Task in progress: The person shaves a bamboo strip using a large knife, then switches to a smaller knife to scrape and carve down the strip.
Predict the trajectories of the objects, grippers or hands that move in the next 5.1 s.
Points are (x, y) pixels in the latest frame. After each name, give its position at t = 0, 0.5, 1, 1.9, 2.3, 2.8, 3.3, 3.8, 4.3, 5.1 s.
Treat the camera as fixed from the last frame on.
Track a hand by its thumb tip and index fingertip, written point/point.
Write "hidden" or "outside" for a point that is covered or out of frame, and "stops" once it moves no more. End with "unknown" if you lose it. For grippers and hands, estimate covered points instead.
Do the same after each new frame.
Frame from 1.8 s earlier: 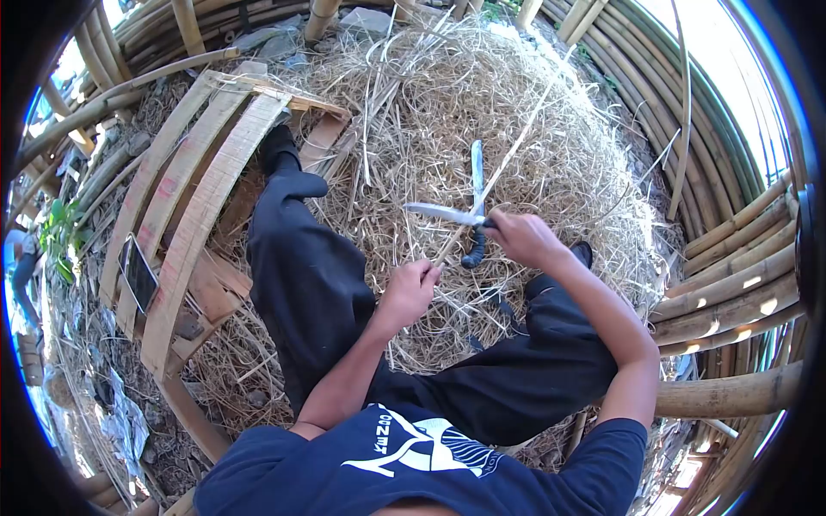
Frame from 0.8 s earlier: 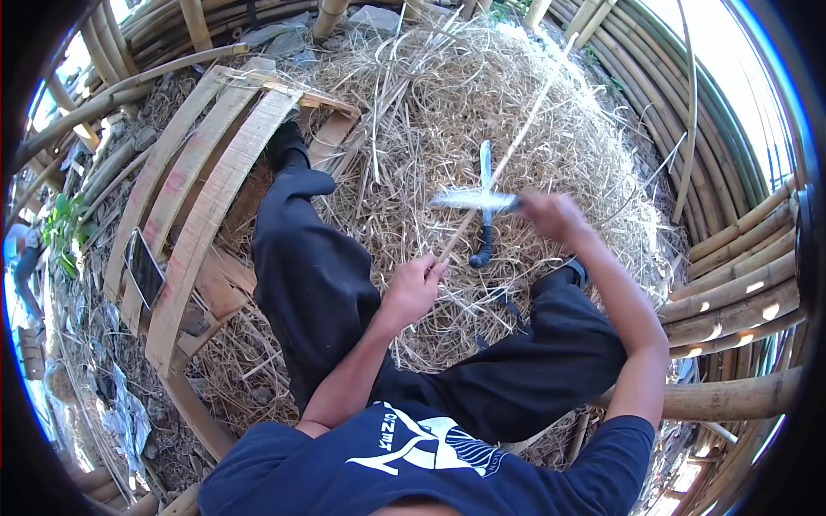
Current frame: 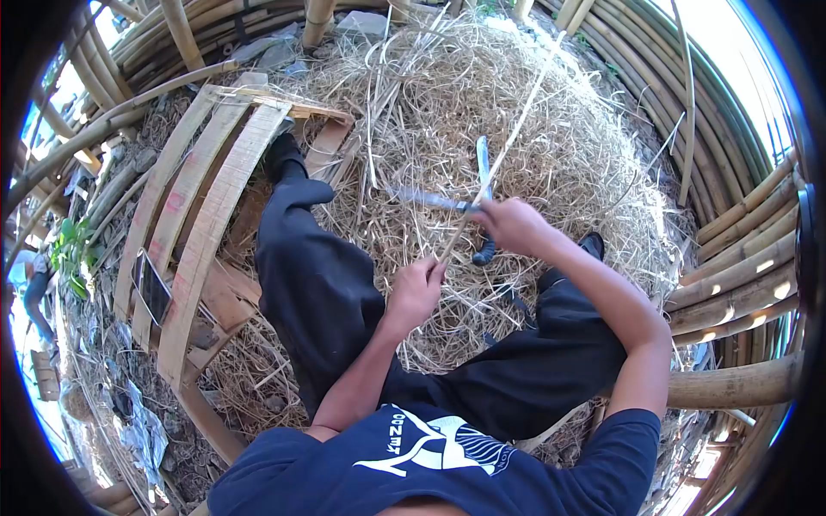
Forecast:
long thin bamboo strip: (493, 172) (484, 172) (486, 175) (484, 182) (499, 196) (492, 220) (477, 215) (463, 198) (457, 204) (476, 195)
small black-handled knife: (452, 204) (547, 146) (467, 218) (580, 125) (542, 133) (524, 147) (506, 188) (472, 230) (464, 235) (501, 186)
left hand: (442, 264)/(436, 273) (444, 266)/(432, 280) (445, 266)/(436, 275) (442, 258)/(441, 259) (449, 271)/(455, 274) (460, 271)/(464, 276) (452, 251)/(459, 260) (434, 248)/(444, 256) (432, 249)/(443, 260) (436, 254)/(448, 265)
right hand: (474, 217)/(488, 219) (562, 157)/(568, 170) (492, 222)/(507, 219) (585, 131)/(575, 152) (529, 158)/(532, 182) (511, 177)/(520, 196) (505, 205)/(518, 217) (489, 247)/(505, 246) (488, 233)/(505, 231) (519, 194)/(533, 194)

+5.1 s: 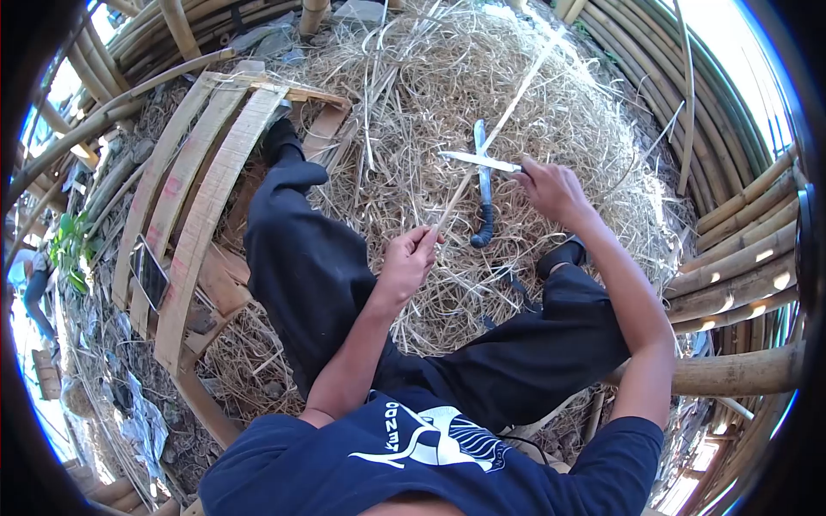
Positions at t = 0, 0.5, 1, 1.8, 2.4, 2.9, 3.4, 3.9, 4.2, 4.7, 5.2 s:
long thin bamboo strip: (472, 172) (460, 160) (462, 166) (468, 167) (471, 158) (469, 153) (467, 153) (474, 150) (474, 154) (474, 147) (464, 153)
small black-handled knife: (498, 165) (486, 182) (561, 134) (480, 193) (508, 157) (441, 221) (492, 157) (449, 212) (493, 159) (461, 206) (483, 165)
left hand: (433, 231)/(445, 242) (427, 225)/(434, 235) (429, 230)/(439, 237) (433, 233)/(442, 240) (430, 232)/(440, 242) (432, 238)/(432, 242) (442, 246)/(439, 245) (442, 243)/(438, 239) (452, 248)/(446, 246) (444, 245)/(441, 240) (428, 235)/(437, 242)
right hand: (516, 172)/(530, 173) (509, 186)/(519, 185) (565, 156)/(570, 169) (498, 195)/(512, 195) (521, 164)/(536, 178) (462, 226)/(484, 223) (496, 168)/(510, 183) (471, 221)/(486, 214) (499, 173)/(509, 190) (481, 205)/(495, 203) (477, 183)/(488, 199)

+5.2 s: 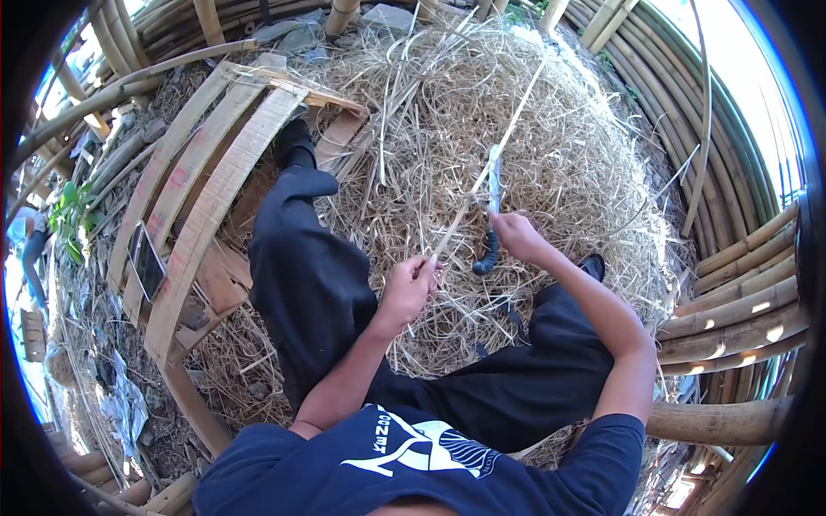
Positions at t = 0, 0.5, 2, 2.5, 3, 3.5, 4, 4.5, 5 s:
long thin bamboo strip: (479, 183) (487, 180) (490, 178) (494, 188) (511, 205) (495, 213) (496, 193) (466, 193) (457, 203)
small black-handled knife: (496, 196) (512, 187) (623, 163) (566, 163) (554, 161) (538, 166) (519, 175) (465, 206) (462, 217)
left hand: (433, 262)/(441, 269) (438, 264)/(444, 274) (434, 261)/(442, 272) (439, 268)/(446, 272) (449, 284)/(455, 287) (445, 287)/(442, 286) (484, 211)/(480, 211) (445, 229)/(444, 231) (436, 239)/(431, 240)
right hand: (488, 214)/(496, 230) (516, 186)/(525, 207) (612, 178)/(614, 184) (561, 161)/(551, 187) (533, 161)/(538, 185) (517, 166)/(520, 182) (501, 183)/(503, 201) (479, 229)/(487, 229) (481, 234)/(490, 233)

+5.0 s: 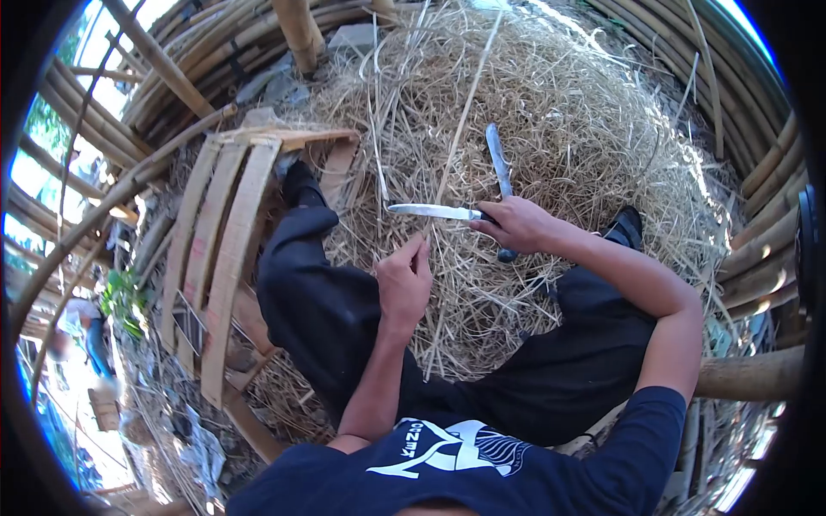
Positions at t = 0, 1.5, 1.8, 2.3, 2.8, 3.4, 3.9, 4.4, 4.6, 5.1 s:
long thin bamboo strip: (436, 201) (386, 250) (396, 231) (399, 241) (398, 239) (401, 242) (388, 242) (369, 243) (367, 241) (383, 233)
small black-handled knife: (450, 213) (422, 265) (383, 302) (377, 315) (374, 338) (366, 388) (356, 397) (356, 332) (367, 272) (433, 191)
left hand: (423, 243)/(422, 245) (400, 164)/(416, 164) (404, 154)/(420, 155) (403, 160)/(419, 162) (401, 159)/(414, 161) (406, 160)/(413, 161) (394, 151)/(402, 156) (374, 157)/(386, 161) (371, 168)/(385, 170) (389, 225)/(399, 229)
right hand: (473, 225)/(487, 220) (419, 296)/(430, 304) (416, 332)/(393, 323) (419, 335)/(432, 343) (414, 353)/(418, 358) (407, 389)/(401, 390) (412, 407)/(373, 389) (407, 373)/(364, 319) (403, 334)/(368, 294) (432, 204)/(449, 214)

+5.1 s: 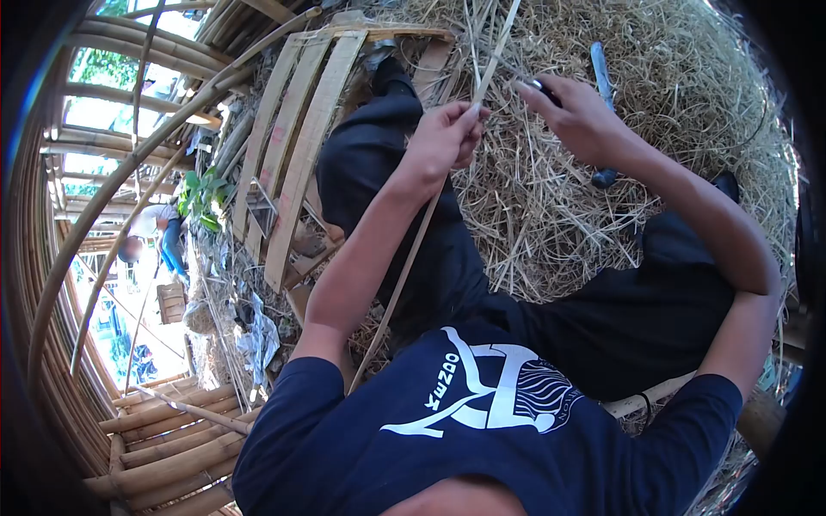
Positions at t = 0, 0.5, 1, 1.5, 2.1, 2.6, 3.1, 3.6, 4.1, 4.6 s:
long thin bamboo strip: (470, 119) (505, 124) (508, 120) (515, 123) (507, 113) (519, 123) (516, 125) (518, 127) (522, 130) (526, 152)
small black-handled knife: (527, 80) (515, 113) (540, 105) (570, 84) (543, 107) (533, 109) (535, 102) (529, 119) (546, 109) (584, 95)
left hand: (476, 110)/(487, 118) (507, 135)/(517, 136) (507, 136)/(516, 132) (513, 142)/(521, 143) (505, 127)/(515, 133) (515, 138)/(519, 150) (512, 138)/(514, 147) (515, 140)/(515, 146) (518, 137)/(522, 130) (526, 155)/(529, 146)
right hand: (524, 92)/(543, 109) (542, 124)/(562, 134) (565, 110)/(581, 106) (593, 96)/(609, 102) (564, 119)/(577, 138) (559, 121)/(574, 127) (560, 110)/(579, 123) (555, 131)/(571, 142) (571, 119)/(585, 125) (599, 101)/(618, 113)

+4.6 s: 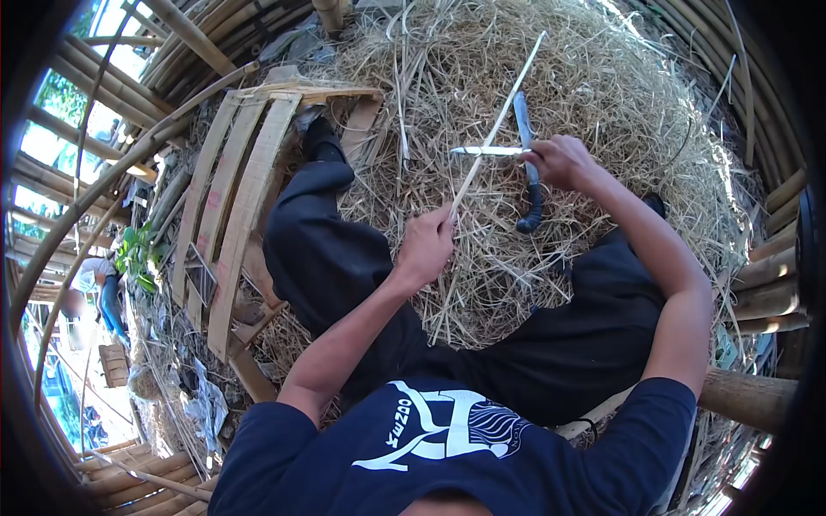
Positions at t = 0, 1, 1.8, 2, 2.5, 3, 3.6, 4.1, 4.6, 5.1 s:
long thin bamboo strip: (452, 214) (449, 234) (450, 175) (447, 178) (449, 171) (452, 165) (444, 174) (463, 188) stops
small black-handled knife: (506, 151) (543, 142) (483, 159) (466, 170) (458, 172) (551, 82) (503, 125) (533, 121) (536, 118) (537, 113)
left hand: (452, 217)/(455, 207) (433, 266)/(443, 264) (428, 209)/(440, 225) (436, 200)/(447, 216) (436, 185)/(450, 201) (414, 227)/(425, 241) (418, 239)/(413, 246) (425, 257)/(419, 262) (413, 261)/(406, 266) (411, 261)/(403, 267)
right hand: (521, 156)/(540, 163) (554, 151)/(569, 175) (507, 171)/(516, 179) (494, 185)/(503, 186) (491, 182)/(506, 176) (565, 90)/(576, 102) (522, 137)/(535, 161) (536, 128)/(548, 146) (548, 126)/(562, 142) (547, 125)/(565, 142)

